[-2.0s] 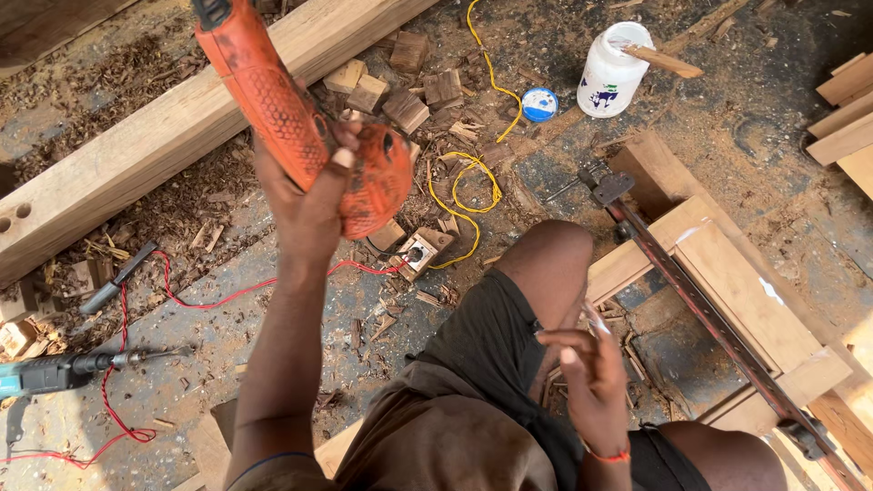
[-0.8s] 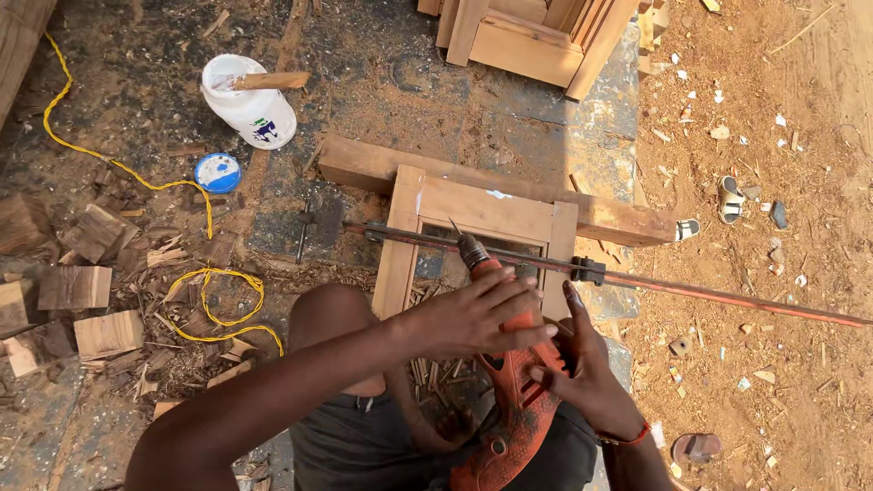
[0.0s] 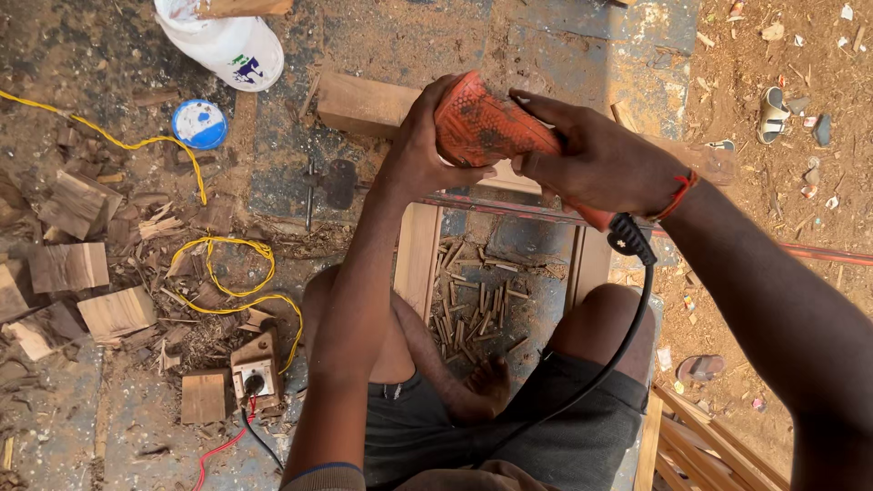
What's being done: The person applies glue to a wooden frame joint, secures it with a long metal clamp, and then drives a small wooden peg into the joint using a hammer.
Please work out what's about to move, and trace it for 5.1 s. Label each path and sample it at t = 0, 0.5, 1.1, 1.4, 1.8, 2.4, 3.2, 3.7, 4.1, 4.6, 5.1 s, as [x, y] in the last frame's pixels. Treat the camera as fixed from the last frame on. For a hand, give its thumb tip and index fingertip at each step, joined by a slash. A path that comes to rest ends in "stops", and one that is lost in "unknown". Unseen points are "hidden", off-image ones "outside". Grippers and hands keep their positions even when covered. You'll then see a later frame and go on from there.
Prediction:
orange electric drill: [494, 128] [491, 124] [497, 126] [498, 127] [500, 123] [498, 108] [467, 100] [471, 100] [467, 103] [468, 122] [483, 157]
left hand: [489, 177]/[451, 75] [491, 174]/[461, 75] [494, 179]/[465, 80] [495, 182]/[464, 83] [497, 173]/[469, 77] [485, 98]/[482, 73] [431, 107]/[440, 76] [434, 105]/[435, 80] [433, 106]/[437, 61] [439, 120]/[447, 95] [463, 138]/[460, 131]
right hand: [512, 164]/[504, 100] [520, 158]/[511, 95] [526, 159]/[521, 98] [527, 161]/[519, 98] [528, 154]/[522, 96] [513, 144]/[497, 64] [496, 137]/[476, 88] [507, 126]/[470, 81] [505, 135]/[470, 67] [498, 150]/[472, 91] [511, 192]/[474, 132]

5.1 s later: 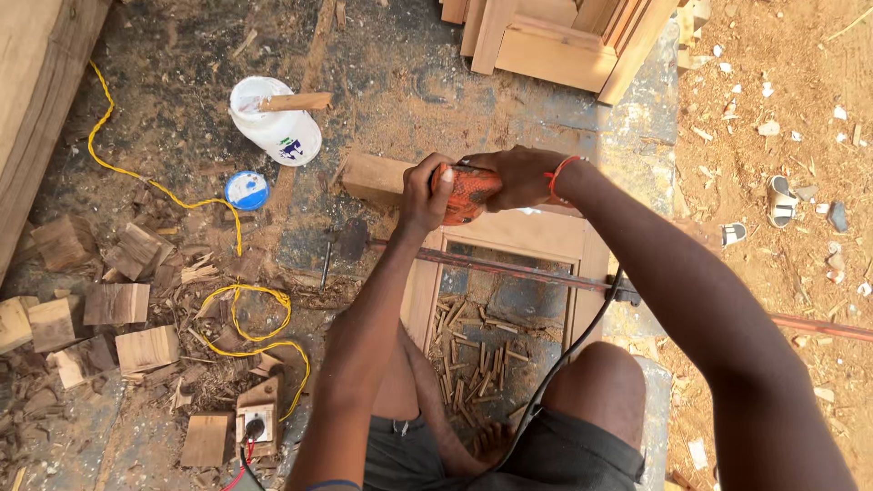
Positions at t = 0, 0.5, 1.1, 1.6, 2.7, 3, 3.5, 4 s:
orange electric drill: [467, 190] [463, 153] [460, 149] [464, 151] [452, 144] [442, 141] [450, 143] [444, 176]
left hand: [450, 174]/[450, 172] [444, 130]/[449, 131] [445, 130]/[449, 134] [446, 132]/[450, 135] [422, 140]/[427, 123] [414, 142]/[423, 120] [417, 144]/[424, 126] [421, 156]/[426, 148]
right hand: [488, 216]/[460, 171] [474, 178]/[464, 129] [469, 171]/[459, 126] [471, 171]/[458, 128] [480, 172]/[457, 120] [464, 163]/[441, 117] [470, 170]/[452, 130] [454, 194]/[434, 143]

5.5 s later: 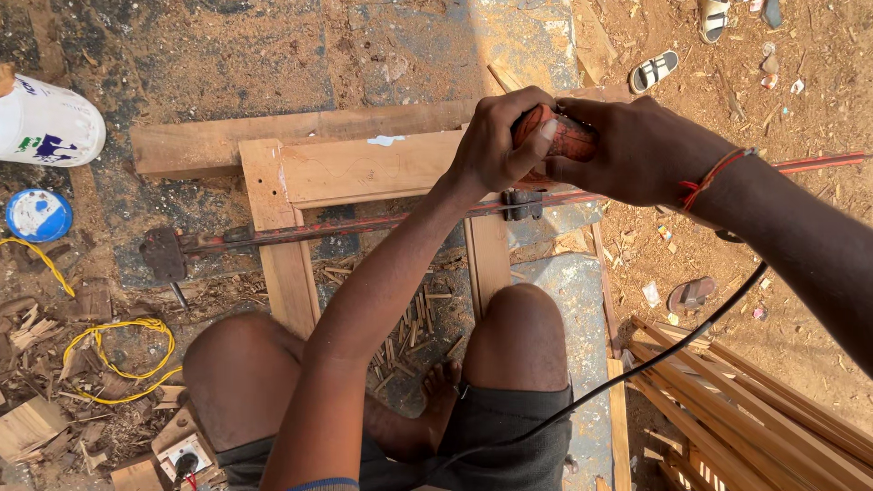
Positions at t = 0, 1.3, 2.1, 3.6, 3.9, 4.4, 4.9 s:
orange electric drill: [557, 140] [548, 140] [544, 142] [526, 139] [522, 151] [565, 194] [562, 177]
left hand: [552, 131]/[548, 117] [534, 143]/[533, 102] [531, 148]/[529, 105] [515, 151]/[518, 118] [522, 163]/[516, 128] [565, 158]/[555, 148] [563, 156]/[553, 146]
right hand: [548, 165]/[552, 117] [542, 179]/[558, 123] [541, 183]/[559, 125] [528, 171]/[557, 136] [523, 189]/[541, 149] [564, 214]/[587, 190] [559, 205]/[576, 171]

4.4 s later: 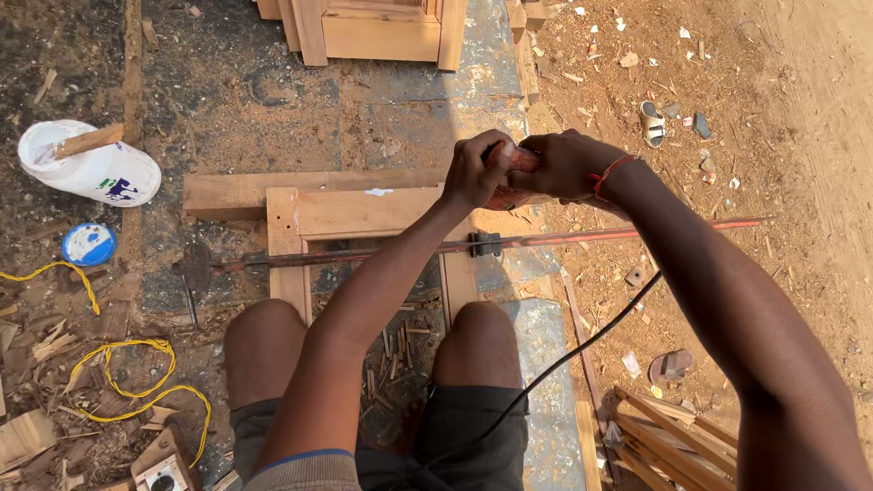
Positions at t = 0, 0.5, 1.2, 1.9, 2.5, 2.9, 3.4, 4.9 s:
orange electric drill: [514, 170] [513, 161] [501, 139] [507, 140] [504, 143] [505, 141] [500, 140] [505, 160]
left hand: [511, 141]/[508, 143] [511, 142]/[508, 145] [499, 144]/[497, 123] [496, 147]/[490, 123] [493, 146]/[495, 124] [490, 146]/[494, 125] [490, 147]/[496, 126] [504, 150]/[504, 140]
right hand: [511, 177]/[531, 169] [508, 174]/[524, 158] [508, 162]/[526, 137] [503, 164]/[515, 130] [504, 169]/[528, 144] [506, 168]/[529, 143] [500, 163]/[523, 141] [498, 173]/[513, 153]

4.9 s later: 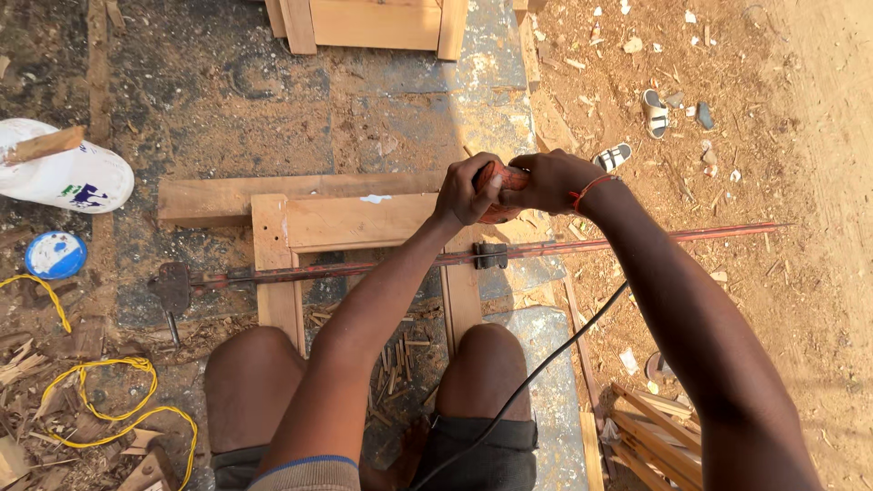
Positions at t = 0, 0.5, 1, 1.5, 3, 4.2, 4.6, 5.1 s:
orange electric drill: [502, 184] [498, 263] outside outside outside hidden outside outside
left hand: [503, 175]/[500, 162] [588, 363]/[549, 274] outside/[217, 473] outside [261, 440]/[231, 428] [153, 208]/[175, 201] [156, 190]/[179, 183] [381, 270]/[373, 268]
right hand: [496, 199]/[510, 176] [552, 360]/[568, 277] [454, 459]/[482, 416] [449, 390]/[471, 350] [295, 192]/[295, 204] [532, 158]/[504, 185] [507, 163]/[512, 168] [421, 273]/[425, 249]

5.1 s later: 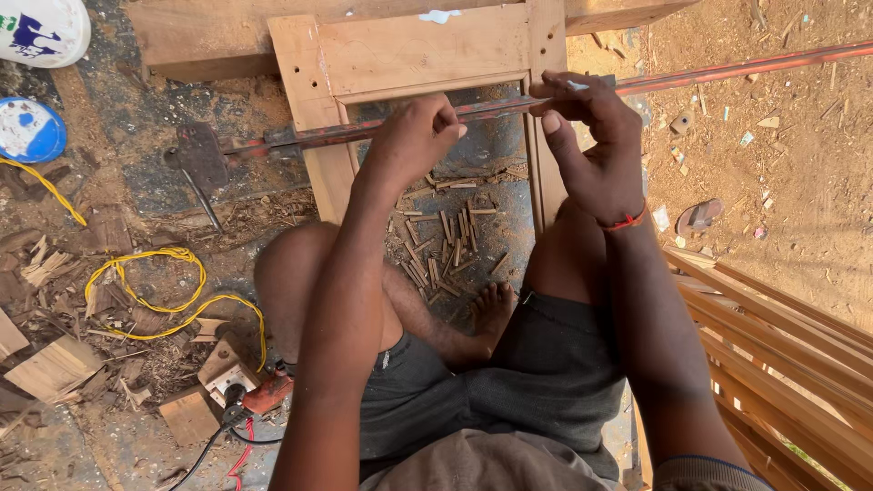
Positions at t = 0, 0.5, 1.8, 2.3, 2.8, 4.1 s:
left hand: [462, 128]/[448, 127] [472, 206]/[472, 196] [439, 182]/[433, 165] outside [539, 270]/[533, 257] [431, 205]/[424, 170]
right hand: [553, 115]/[557, 81] [513, 138]/[513, 111] [567, 94]/[562, 77] unknown

